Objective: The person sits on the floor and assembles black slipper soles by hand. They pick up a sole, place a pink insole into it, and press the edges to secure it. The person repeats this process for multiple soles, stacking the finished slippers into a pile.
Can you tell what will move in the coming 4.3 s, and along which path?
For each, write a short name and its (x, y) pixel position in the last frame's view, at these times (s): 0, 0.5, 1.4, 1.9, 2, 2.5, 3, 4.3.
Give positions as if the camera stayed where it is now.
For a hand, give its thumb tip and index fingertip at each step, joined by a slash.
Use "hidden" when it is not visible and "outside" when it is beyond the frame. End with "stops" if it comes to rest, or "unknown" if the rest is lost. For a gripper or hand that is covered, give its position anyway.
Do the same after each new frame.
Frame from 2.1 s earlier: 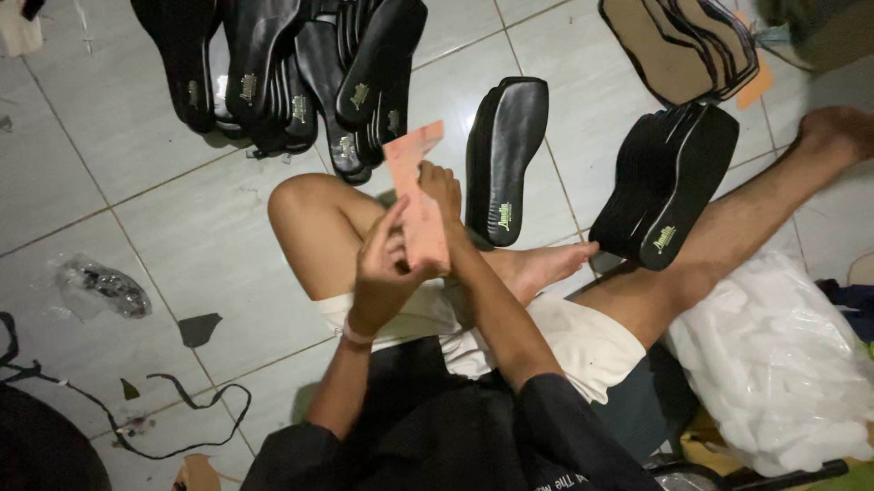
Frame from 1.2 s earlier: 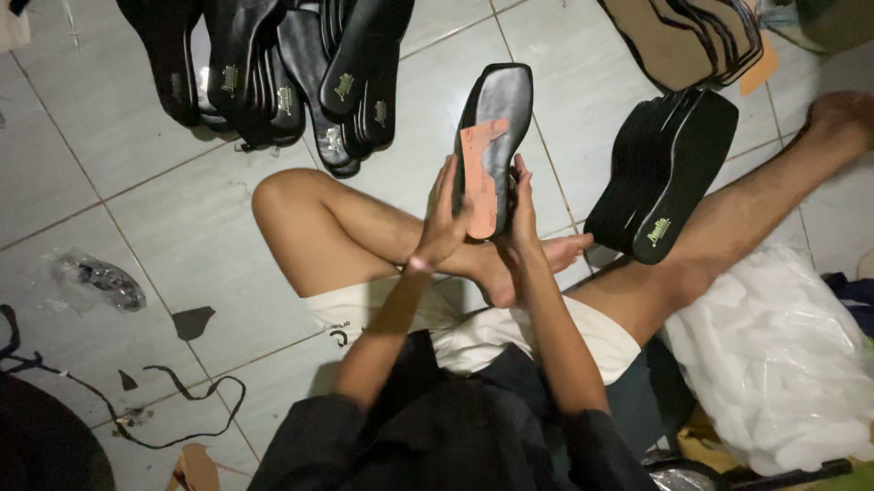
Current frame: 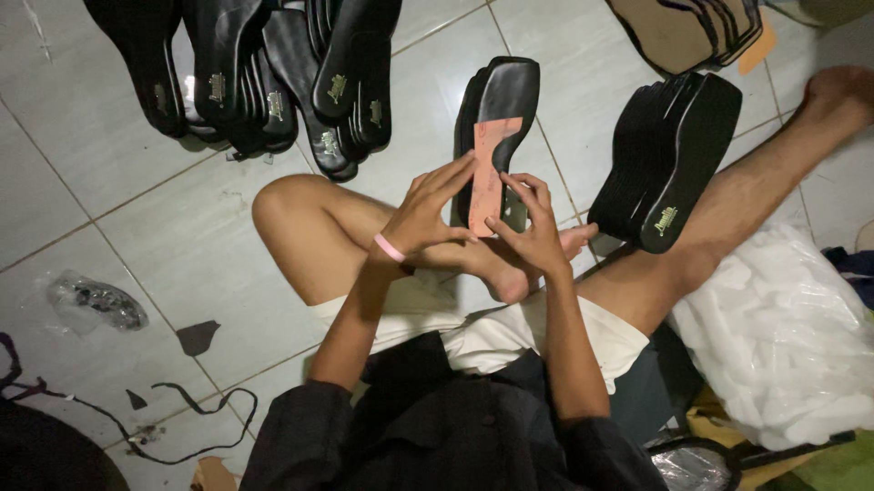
thin marking pen: hidden hidden hidden (546, 133) (538, 146) (542, 171) (545, 194) hidden
black slipper sole: (501, 142) (501, 142) (501, 142) (501, 142) (501, 142) (501, 142) (495, 140) (393, 105)
left hand: (474, 245)/(474, 164) (468, 244)/(471, 166) (478, 206)/(472, 169) (486, 200)/(499, 130) (485, 198)/(498, 129) (485, 202)/(496, 135) (498, 185)/(474, 150) (462, 240)/(473, 184)
right hand: (488, 224)/(502, 177) (480, 225)/(497, 178) (485, 225)/(501, 183) (566, 155)/(556, 151) (552, 154)/(542, 143) (512, 195)/(505, 177) (577, 200)/(561, 193) (479, 227)/(497, 175)

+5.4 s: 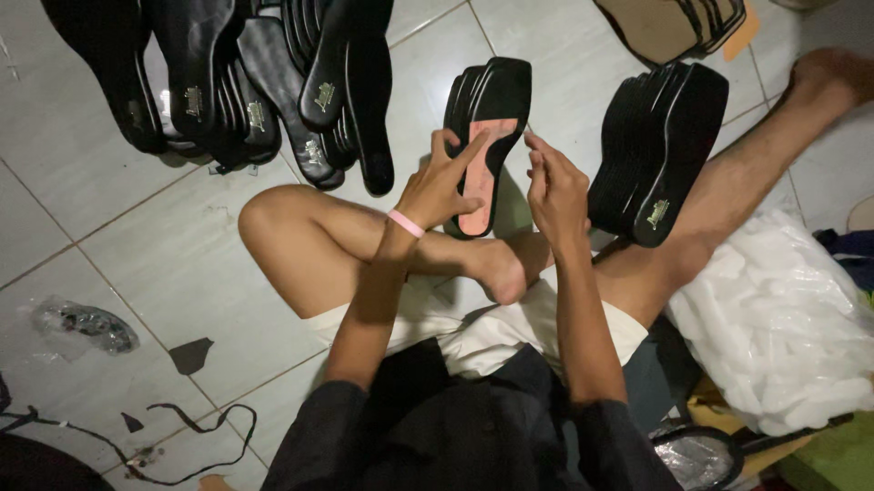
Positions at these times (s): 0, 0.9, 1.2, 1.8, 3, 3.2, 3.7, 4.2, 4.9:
pink insole-shaped template: (481, 175) (476, 170) (452, 160) (340, 114) (471, 172) stops
thin marking pen: (530, 134) (537, 170) (540, 183) (550, 184) hidden hidden hidden hidden hidden
black slipper sole: (493, 143) (488, 141) (459, 139) (339, 102) (372, 108) stops
left hand: (474, 206)/(483, 132) (494, 192)/(475, 132) (471, 178)/(441, 142) (380, 147)/(360, 96) (454, 235)/(457, 189) (455, 234)/(459, 190) (463, 206)/(464, 162) (456, 200)/(473, 152) (455, 204)/(475, 155)
right hand: (538, 154)/(533, 137) (560, 189)/(549, 177) (572, 193)/(558, 183) (579, 195)/(563, 190) (468, 224)/(485, 173) (469, 223)/(484, 174) (469, 220)/(484, 171) (477, 221)/(488, 172) (476, 225)/(488, 173)

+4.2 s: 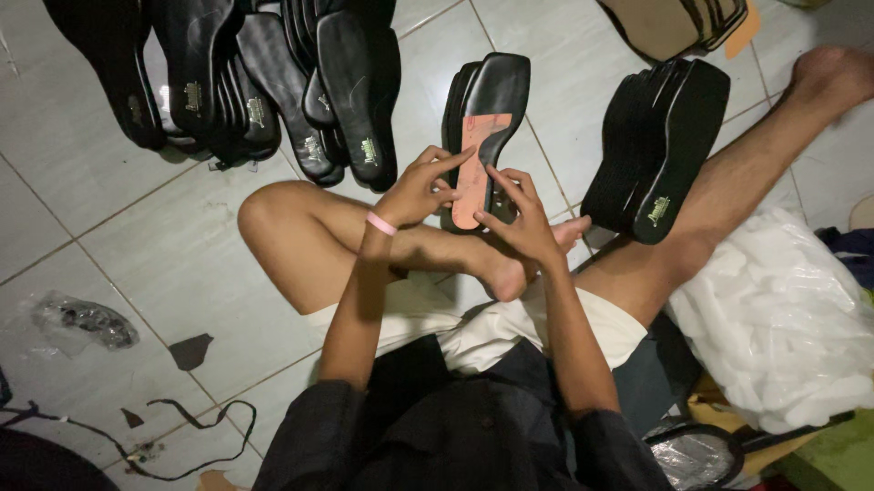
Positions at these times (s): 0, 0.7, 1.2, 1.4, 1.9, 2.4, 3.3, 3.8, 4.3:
pink insole-shaped template: (475, 169) (473, 170) (475, 170) (476, 170) (476, 170) (475, 150) (355, 87) (456, 159) (466, 165)
thin marking pen: hidden hidden (545, 165) (529, 127) (531, 157) (534, 183) (541, 178) hidden hidden
black slipper sole: (489, 138) (489, 138) (489, 138) (489, 138) (489, 138) (488, 131) (337, 88) stops
left hand: (455, 197)/(473, 149) (454, 200)/(475, 151) (456, 204)/(490, 125) (459, 206)/(493, 125) (459, 208)/(488, 129) (494, 180)/(478, 136) (392, 129)/(366, 97) (457, 213)/(441, 157) (459, 230)/(458, 174)
right hand: (476, 218)/(488, 168) (476, 222)/(487, 170) (567, 152)/(560, 158) (547, 143)/(535, 137) (505, 174)/(494, 152) (569, 191)/(555, 186) (567, 180)/(553, 178) (474, 206)/(486, 165) (477, 210)/(485, 167)

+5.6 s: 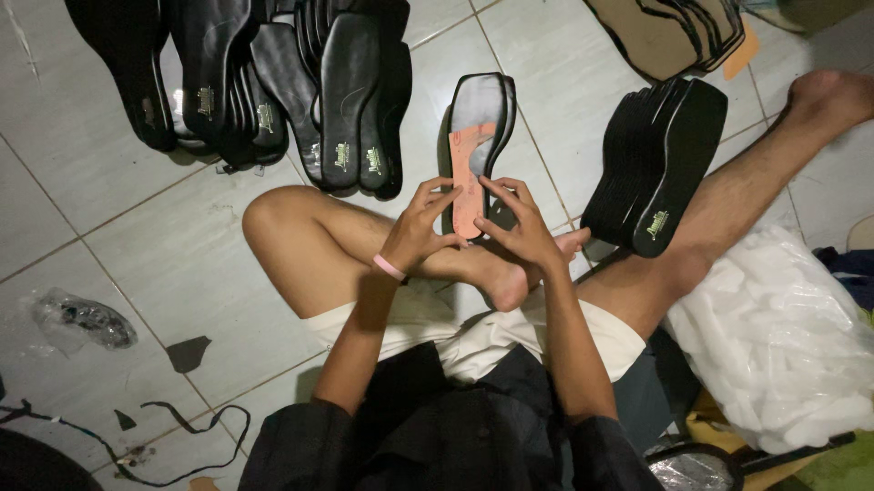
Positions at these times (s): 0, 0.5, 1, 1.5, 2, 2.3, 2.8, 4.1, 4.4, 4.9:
pink insole-shaped template: (467, 179) (472, 180) (473, 179) (469, 175) (473, 162) (452, 153) (457, 153) (469, 174) stops
thin marking pen: hidden hidden (508, 147) (516, 167) (523, 187) (523, 190) (528, 199) hidden hidden hidden
black slipper sole: (475, 154) (475, 154) (475, 154) (475, 154) (480, 145) (460, 132) (325, 104) stops
left hand: (468, 248)/(461, 189) (471, 216)/(467, 144) (470, 214)/(472, 136) (465, 214)/(473, 137) (482, 193)/(460, 148) (467, 183)/(440, 149) (468, 183)/(447, 132) (444, 226)/(456, 193) (445, 227)/(456, 193) (472, 192)/(477, 148)
right hand: (477, 225)/(482, 180) (512, 190)/(519, 169) (522, 155)/(515, 145) (489, 201)/(479, 181) (563, 195)/(545, 188) (565, 195)/(548, 186) (557, 189)/(542, 192) (469, 220)/(482, 173) stops

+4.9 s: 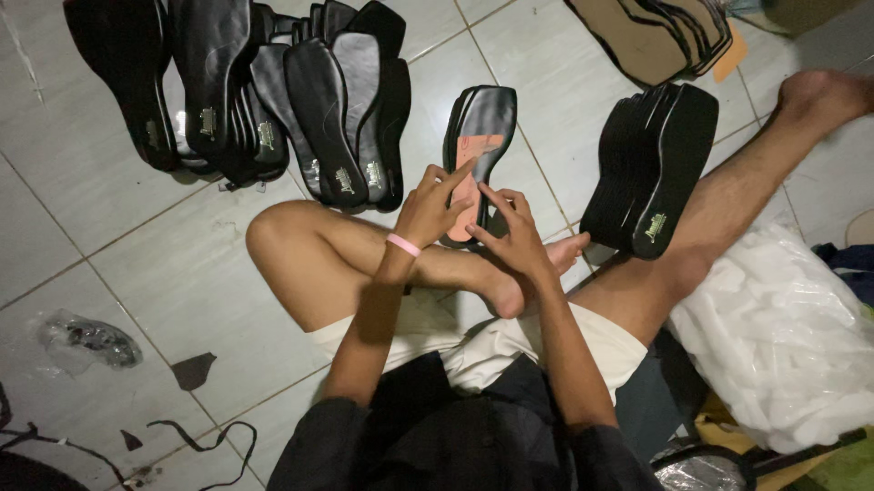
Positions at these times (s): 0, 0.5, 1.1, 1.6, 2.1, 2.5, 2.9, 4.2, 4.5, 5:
pink insole-shaped template: (467, 185) (470, 187) (470, 188) (469, 188) (412, 163) (406, 155) (472, 185) stops
thin marking pen: hidden hidden (508, 157) (525, 175) (541, 192) (532, 205) hidden hidden hidden hidden
black slipper sole: (479, 161) (479, 161) (479, 161) (479, 161) (412, 137) (318, 126) stops
left hand: (470, 203)/(473, 159) (474, 207)/(470, 161) (475, 204)/(469, 161) (469, 205)/(467, 161) (409, 178)/(394, 163) (405, 175)/(400, 170) (452, 243)/(449, 187) (461, 249)/(462, 199) (467, 209)/(463, 175) (464, 215)/(479, 149)
right hand: (470, 231)/(481, 185) (476, 230)/(488, 187) (521, 165)/(516, 155) (505, 213)/(497, 197) (578, 200)/(562, 194) (556, 197)/(543, 199) (475, 229)/(488, 184) (478, 234)/(481, 185) (509, 195)/(522, 167) (523, 165)/(514, 152)

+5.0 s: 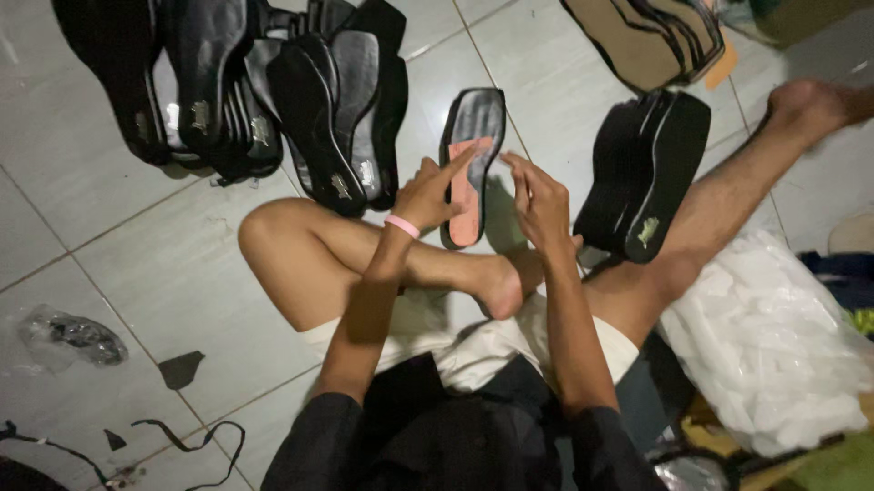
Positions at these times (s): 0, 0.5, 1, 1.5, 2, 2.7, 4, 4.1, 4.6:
pink insole-shaped template: (464, 191) (463, 189) (459, 187) (445, 170) (328, 125) (460, 188) stops
thin marking pen: hidden (487, 161) (506, 178) (524, 194) (526, 190) hidden hidden hidden hidden
black slipper sole: (471, 165) (471, 165) (471, 165) (462, 155) (347, 109) (353, 126) stops
left hand: (457, 215)/(474, 149) (457, 212)/(468, 147) (452, 210)/(463, 148) (454, 200)/(438, 169) (358, 160)/(326, 121) (452, 247)/(449, 188) (459, 243)/(453, 205) stops
right hand: (518, 166)/(510, 154) (500, 171)/(496, 156) (510, 211)/(502, 200) (558, 201)/(542, 193) (559, 194)/(543, 191) (463, 233)/(475, 186) (472, 231)/(480, 185) stops

